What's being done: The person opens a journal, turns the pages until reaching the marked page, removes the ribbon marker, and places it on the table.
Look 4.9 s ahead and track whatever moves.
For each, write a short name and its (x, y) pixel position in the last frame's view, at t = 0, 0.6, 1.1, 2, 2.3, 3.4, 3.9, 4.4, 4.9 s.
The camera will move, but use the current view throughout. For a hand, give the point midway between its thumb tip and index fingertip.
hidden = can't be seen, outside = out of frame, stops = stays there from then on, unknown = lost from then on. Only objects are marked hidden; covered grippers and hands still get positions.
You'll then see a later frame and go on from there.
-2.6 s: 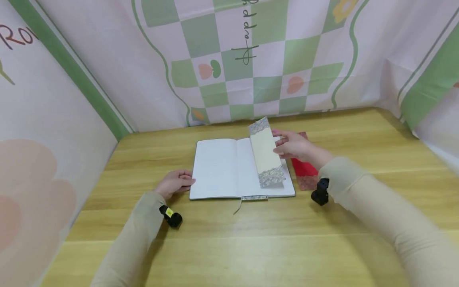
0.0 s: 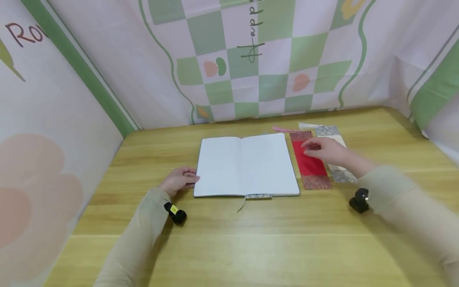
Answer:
right hand: (312, 151) (274, 177) (274, 186) (286, 184) (285, 172) (273, 164) (287, 149) (257, 168) (241, 177)

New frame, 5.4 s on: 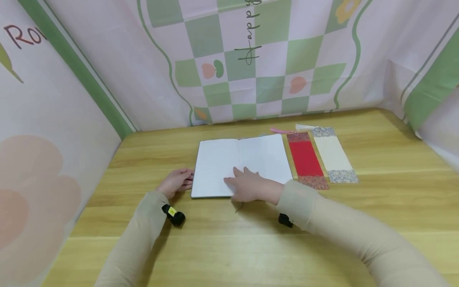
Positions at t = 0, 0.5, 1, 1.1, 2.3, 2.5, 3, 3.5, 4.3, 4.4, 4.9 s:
right hand: (237, 188) (246, 185) (271, 186) (272, 187) (276, 190) (279, 187) (285, 176) (279, 155) (244, 160) (241, 165) (235, 184)

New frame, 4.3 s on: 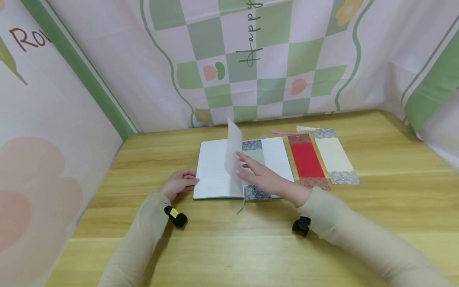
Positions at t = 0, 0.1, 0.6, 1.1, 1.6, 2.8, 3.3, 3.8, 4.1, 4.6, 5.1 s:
pale green bookmark with blue patterned ends: (255, 161) (255, 161) (255, 161) (255, 161) (255, 161) (253, 169) (246, 168) (239, 168) (234, 169) (236, 171) (277, 148)
right hand: (246, 161) (242, 166) (237, 185) (237, 192) (242, 172) (272, 153) (261, 156) (252, 159) (249, 159) (252, 160) (292, 135)

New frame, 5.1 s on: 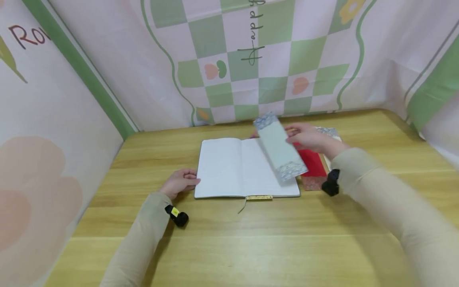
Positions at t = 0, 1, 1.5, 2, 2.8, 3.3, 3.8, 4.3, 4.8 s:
pale green bookmark with blue patterned ends: (279, 147) hidden hidden (365, 152) stops

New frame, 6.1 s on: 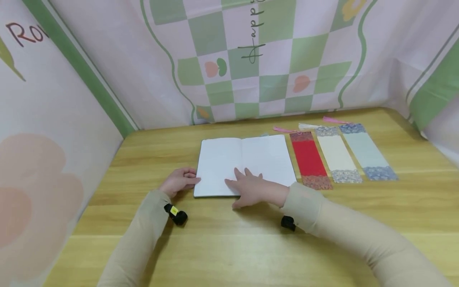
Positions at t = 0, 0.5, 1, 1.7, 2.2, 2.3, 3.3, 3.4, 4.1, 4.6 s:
right hand: (238, 193) (267, 182) (278, 186) (284, 192) (286, 193) (286, 191) (290, 146) (292, 144) (249, 164) unknown

